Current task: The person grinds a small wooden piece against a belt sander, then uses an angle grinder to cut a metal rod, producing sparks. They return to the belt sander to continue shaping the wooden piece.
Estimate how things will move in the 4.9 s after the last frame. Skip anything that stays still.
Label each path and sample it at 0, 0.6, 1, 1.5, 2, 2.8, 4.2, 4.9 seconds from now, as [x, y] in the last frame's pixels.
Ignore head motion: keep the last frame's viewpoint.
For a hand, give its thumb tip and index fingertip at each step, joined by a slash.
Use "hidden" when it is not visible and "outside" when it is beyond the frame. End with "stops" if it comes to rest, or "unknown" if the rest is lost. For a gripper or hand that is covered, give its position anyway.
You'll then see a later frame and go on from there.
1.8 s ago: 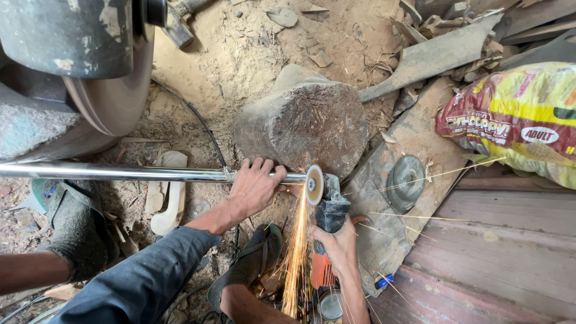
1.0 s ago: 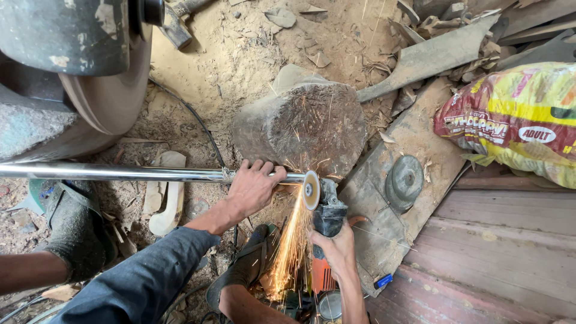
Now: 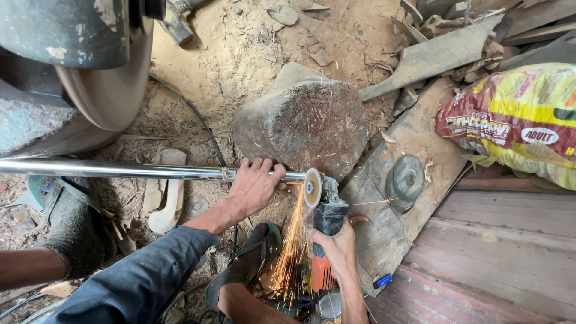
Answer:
orange and black angle grinder: [327, 229] [325, 229] [326, 227] [325, 229] [326, 229] [326, 225] [364, 264] [355, 267]
long chrome metal pipe: [153, 171] [152, 171] [152, 173] [151, 171] [152, 172] [154, 172] [89, 190] [89, 190]
left hand: [283, 182]/[276, 172] [273, 180]/[278, 170] [273, 182]/[278, 171] [273, 177]/[279, 171] [271, 178]/[279, 172] [271, 180]/[279, 172] [195, 238]/[190, 223] [171, 223]/[160, 204]
right hand: [311, 231]/[319, 218] [311, 232]/[320, 217] [311, 231]/[320, 218] [311, 234]/[320, 217] [312, 233]/[321, 219] [312, 230]/[320, 215] [367, 259]/[361, 257] [352, 255]/[355, 257]

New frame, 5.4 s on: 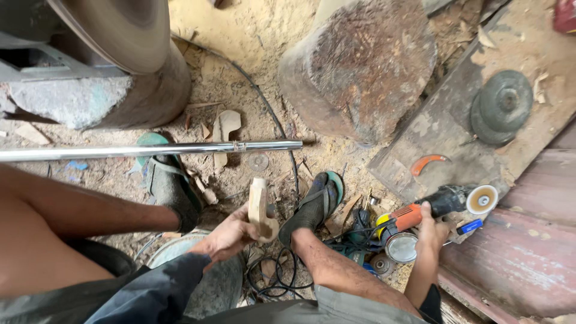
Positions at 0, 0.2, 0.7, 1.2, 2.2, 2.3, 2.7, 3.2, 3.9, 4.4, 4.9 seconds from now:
orange and black angle grinder: [437, 205] [437, 205] [449, 214] stops
carved wooden handle: [259, 211] [273, 210] [257, 207] [246, 195] [244, 191] [247, 185] [242, 195] [185, 232] [234, 222] stops
small metal ring: [373, 201] [373, 201] [373, 201] [378, 167] [393, 63] [393, 72] [374, 92] stops
left hand: [258, 236]/[269, 202] [276, 224]/[282, 202] [257, 205]/[263, 188] [252, 203]/[253, 179] [251, 195]/[253, 178] [253, 193]/[256, 179] [252, 199]/[260, 183] [196, 249]/[212, 208] [112, 142]/[95, 121] [123, 133]/[58, 131] [99, 135]/[56, 74]
right hand: [427, 202]/[443, 209] [418, 203]/[433, 204] [397, 194]/[397, 186] [368, 199]/[380, 194] [387, 63]/[396, 46] [378, 76]/[385, 64] [397, 79]/[423, 63] [214, 186]/[229, 157] [268, 187]/[248, 161] [266, 179]/[243, 158] [256, 185]/[244, 158]

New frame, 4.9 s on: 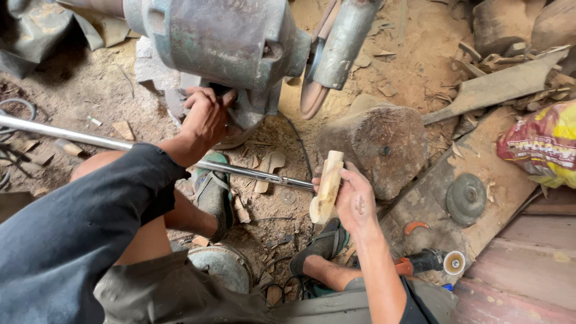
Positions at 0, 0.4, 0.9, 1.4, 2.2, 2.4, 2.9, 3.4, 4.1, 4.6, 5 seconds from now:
carved wooden handle: [327, 186] [322, 169] [314, 151] [312, 144] [307, 148] [307, 150] [309, 154] [307, 156] [308, 149] [310, 147] [311, 144]
left hand: [227, 132]/[221, 92] [328, 195]/[311, 175] [315, 170]/[302, 158] [317, 163]/[302, 153] [315, 160]/[302, 143] [315, 159]/[302, 145] [319, 159]/[303, 138] [317, 157]/[305, 136] [316, 160]/[302, 143] [317, 157]/[303, 138] [316, 157]/[312, 150]
right hand: [341, 171]/[328, 160] [325, 167]/[326, 148] [327, 146]/[320, 136] [324, 140]/[319, 128] [317, 140]/[317, 124] [315, 140]/[316, 123] [313, 141]/[315, 125] [314, 144]/[316, 124] [313, 142]/[316, 124] [316, 140]/[317, 124] [317, 145]/[317, 130]

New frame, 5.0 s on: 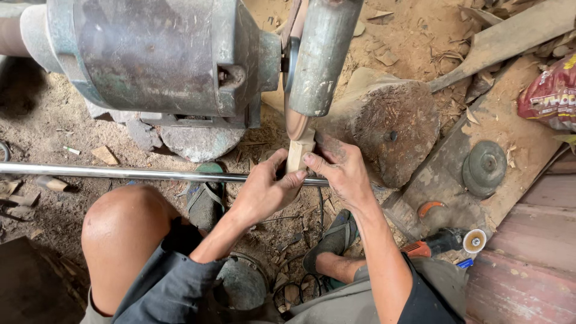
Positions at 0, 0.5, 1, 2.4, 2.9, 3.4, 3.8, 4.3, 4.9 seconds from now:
carved wooden handle: [298, 157] [296, 158] [296, 158] [296, 165] [299, 171] [299, 175] [296, 178] [294, 180] [291, 177]
left hand: [305, 174]/[301, 161] [308, 177]/[293, 155] [309, 175]/[292, 156] [305, 173]/[303, 154] [303, 170]/[304, 155] [304, 172]/[300, 154] [299, 169]/[301, 155] [295, 165]/[303, 155] [298, 170]/[303, 157]

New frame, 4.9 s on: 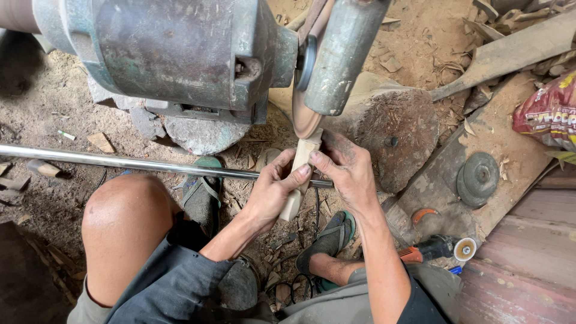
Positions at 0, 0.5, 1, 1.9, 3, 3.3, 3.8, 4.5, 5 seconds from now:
carved wooden handle: [300, 175] [307, 158] [318, 163] [318, 166] [353, 120] [349, 120] [345, 125] [343, 124] [344, 148]
left hand: [308, 168]/[312, 155] [315, 177]/[303, 157] [322, 190]/[314, 168] [329, 187]/[326, 163] [358, 118]/[348, 110] [359, 123]/[347, 113] [360, 122]/[352, 109] [356, 122]/[345, 110] [375, 153]/[365, 146]
right hand: [310, 157]/[315, 128] [309, 156]/[317, 131] [320, 162]/[325, 139] [326, 181]/[328, 150] [360, 119]/[357, 103] [360, 120]/[359, 105] [359, 123]/[357, 110] [357, 126]/[357, 109] [351, 140]/[351, 127]

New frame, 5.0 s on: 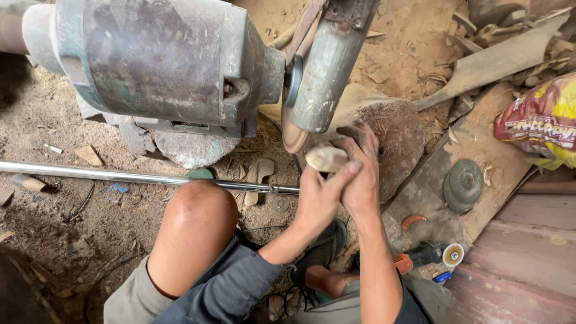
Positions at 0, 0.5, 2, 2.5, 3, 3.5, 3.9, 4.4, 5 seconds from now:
carved wooden handle: [327, 159] [333, 176] [310, 139] [311, 138] [319, 178] [307, 174] [296, 172] stops
left hand: [355, 165]/[347, 157] [351, 191]/[333, 166] [329, 134]/[332, 132] [330, 138]/[335, 137] [333, 189]/[315, 183] [318, 193]/[299, 178] [305, 185]/[293, 165] [301, 182]/[287, 159] [300, 180]/[291, 163]
right hand: [334, 152]/[333, 139] [325, 186]/[331, 162] [324, 138]/[324, 124] [326, 140]/[324, 127] [335, 197]/[331, 172] [315, 177]/[310, 162] [306, 177]/[302, 153] [298, 172]/[297, 147] [299, 172]/[297, 148]

